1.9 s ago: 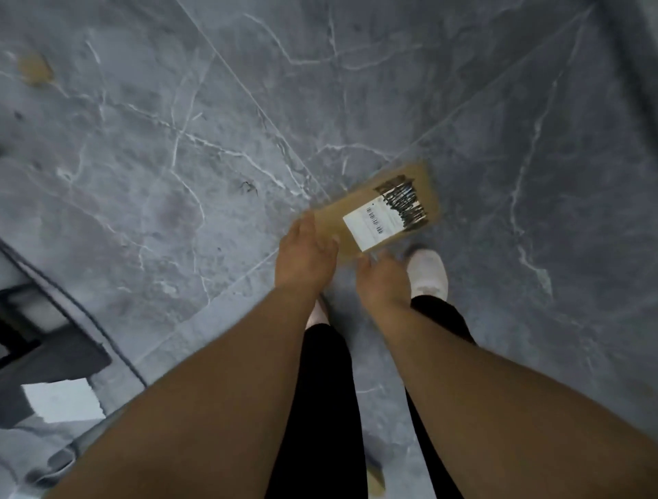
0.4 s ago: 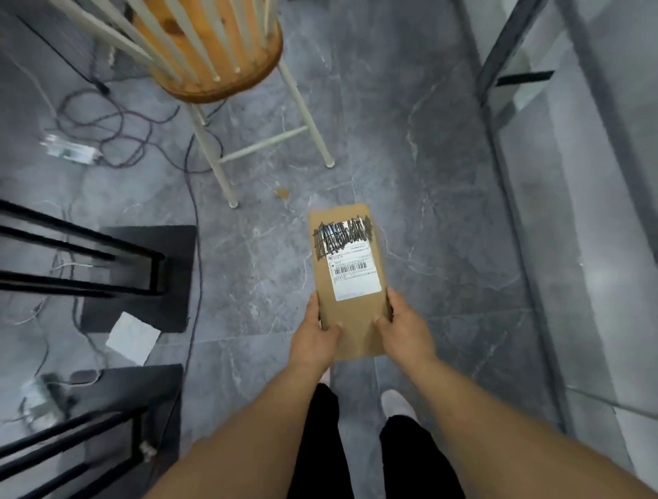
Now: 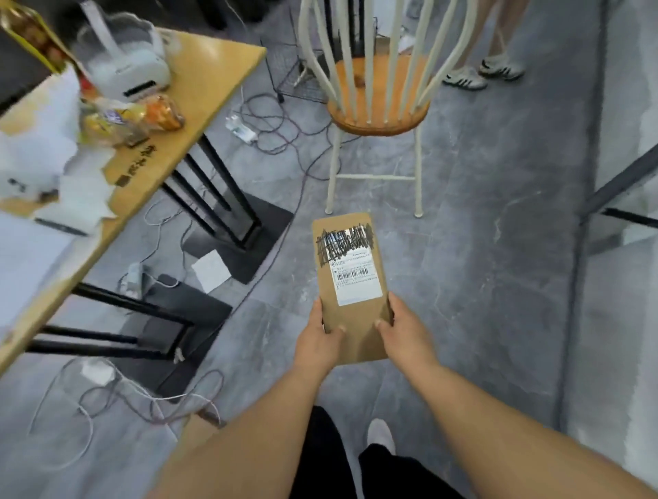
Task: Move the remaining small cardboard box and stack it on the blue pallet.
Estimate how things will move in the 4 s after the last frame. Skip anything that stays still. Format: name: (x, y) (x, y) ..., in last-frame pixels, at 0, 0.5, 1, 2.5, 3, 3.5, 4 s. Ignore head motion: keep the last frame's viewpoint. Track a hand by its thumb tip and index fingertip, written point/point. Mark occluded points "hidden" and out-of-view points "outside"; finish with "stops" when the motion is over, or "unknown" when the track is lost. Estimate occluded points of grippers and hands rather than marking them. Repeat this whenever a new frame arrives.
small narrow cardboard box with white shipping label: (352, 287) (196, 401) outside hidden hidden hidden hidden
left hand: (341, 325)/(318, 292) (236, 416)/(196, 390) outside outside unknown
right hand: (377, 318)/(379, 296) (270, 382)/(270, 346) outside outside unknown

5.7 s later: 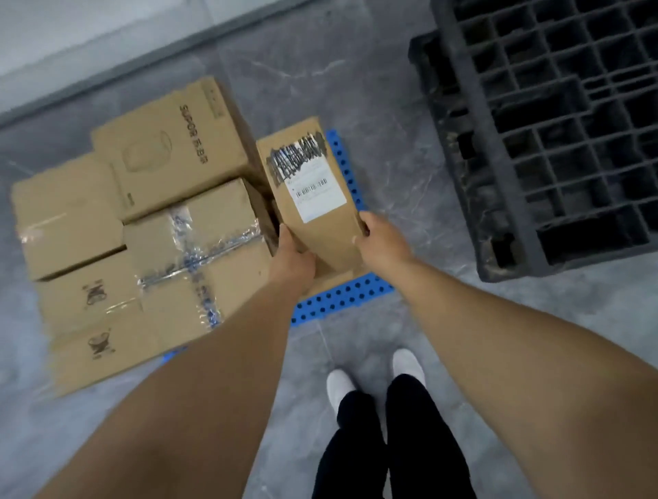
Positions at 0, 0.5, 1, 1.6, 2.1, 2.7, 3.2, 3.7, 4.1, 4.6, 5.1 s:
small narrow cardboard box with white shipping label: (311, 196) (304, 226) (305, 228) (289, 224) stops
left hand: (306, 248)/(278, 220) (304, 267)/(284, 254) (305, 272)/(292, 265) (254, 336)/(227, 311) outside/(112, 485) outside outside outside outside outside outside
right hand: (354, 232)/(356, 211) (339, 254)/(337, 243) (342, 258)/(340, 246) (328, 297)/(325, 281) (200, 397)/(196, 358) outside outside outside outside outside outside

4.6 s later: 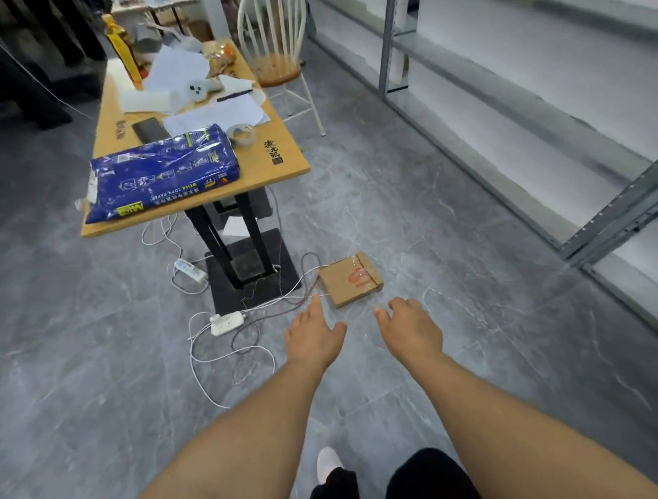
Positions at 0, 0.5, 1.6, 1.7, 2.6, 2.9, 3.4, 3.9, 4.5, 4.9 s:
flat cardboard box with red heart print: (350, 279) (350, 279) (350, 279) (351, 277) (375, 290) (404, 287) (475, 302) (607, 411) outside outside
left hand: (340, 318)/(312, 291) (350, 255)/(336, 235) (339, 268)/(337, 259) (337, 269)/(334, 260) (352, 276)/(358, 268) (377, 267)/(385, 259) (436, 261)/(454, 262) (558, 335)/(592, 341) outside outside
right hand: (379, 302)/(390, 299) (387, 254)/(394, 256) (354, 283)/(360, 290) (352, 287)/(357, 294) (381, 306)/(384, 309) (405, 306)/(411, 307) (471, 326)/(481, 331) (596, 458)/(608, 468) outside outside

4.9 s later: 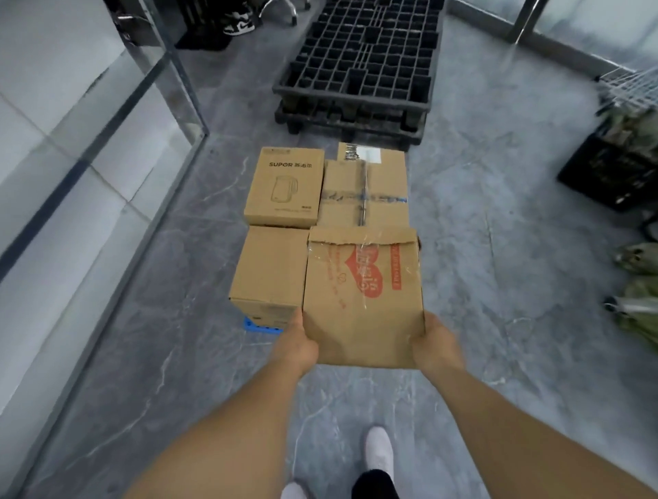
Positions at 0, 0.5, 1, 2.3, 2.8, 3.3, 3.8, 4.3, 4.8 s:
flat cardboard box with red heart print: (364, 297) (371, 264) (370, 262) (375, 266) stops
plain-topped carton with printed table: (269, 274) (269, 274) (269, 274) (269, 274) (269, 274) (279, 284) (278, 289) (277, 298) (277, 298)
left hand: (306, 340)/(295, 298) (331, 295)/(323, 270) (330, 296)/(325, 271) (272, 346)/(265, 325) (251, 316)/(231, 305) (251, 312)/(251, 305) (251, 311)/(253, 305) (256, 316)/(244, 310) (320, 327)/(318, 319)
right hand: (419, 331)/(416, 314) (414, 288)/(411, 279) (411, 283)/(410, 271) (317, 347)/(326, 338) (313, 331)/(320, 325) (316, 325)/(317, 322) (317, 326)/(318, 323) (327, 333)/(328, 334) (393, 342)/(404, 338)

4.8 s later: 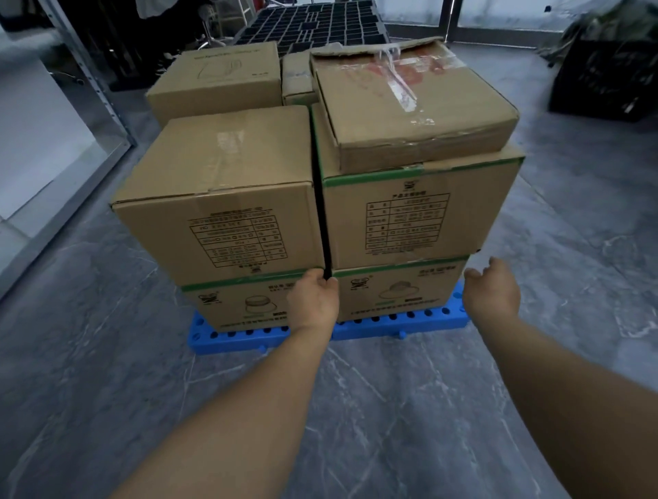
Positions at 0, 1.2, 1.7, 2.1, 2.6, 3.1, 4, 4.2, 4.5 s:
plain-topped carton with printed table: (226, 193) (226, 193) (226, 193) (211, 194) (221, 191) (213, 181) stops
green-striped carton with lamp drawing: (411, 208) (403, 210) (397, 212) (403, 211) (406, 211) (398, 224) stops
left hand: (327, 272)/(319, 266) (326, 269)/(326, 270) (284, 276)/(292, 274) (189, 300)/(174, 285) (187, 294)/(180, 274) (200, 307)/(167, 292) (334, 326)/(324, 323) (351, 362)/(333, 351) (367, 376)/(335, 358)
right hand: (474, 268)/(488, 263) (469, 247)/(455, 244) (462, 252)/(452, 249) (460, 254)/(454, 246) (457, 254)/(451, 244) (454, 267)/(459, 262) (386, 328)/(393, 341) (378, 351)/(387, 356) (424, 370)/(444, 371)

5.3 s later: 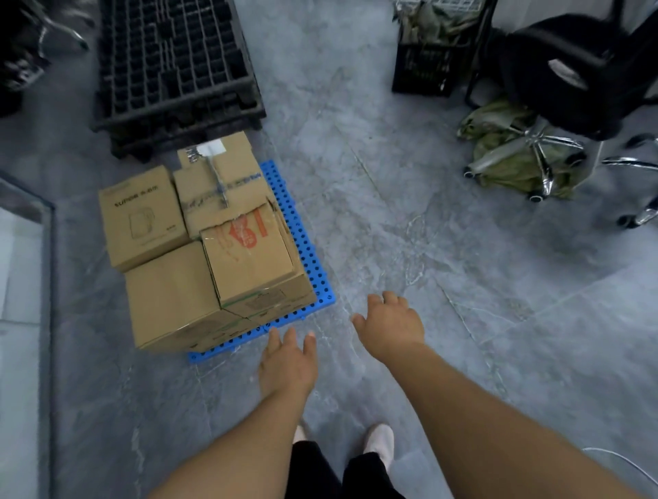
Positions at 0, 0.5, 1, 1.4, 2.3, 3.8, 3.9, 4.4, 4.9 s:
green-striped carton with lamp drawing: (276, 293) (276, 293) (276, 293) (276, 293) (276, 293) (262, 278) stops
left hand: (308, 330)/(288, 320) (323, 208)/(306, 213) (274, 158)/(254, 164) (268, 153)/(249, 170) (330, 204)/(322, 226) (308, 288)/(297, 292) stops
right hand: (355, 309)/(370, 296) (351, 190)/(364, 185) (290, 139)/(294, 138) (271, 139)/(267, 137) (309, 182)/(302, 185) (293, 234)/(279, 234) stops

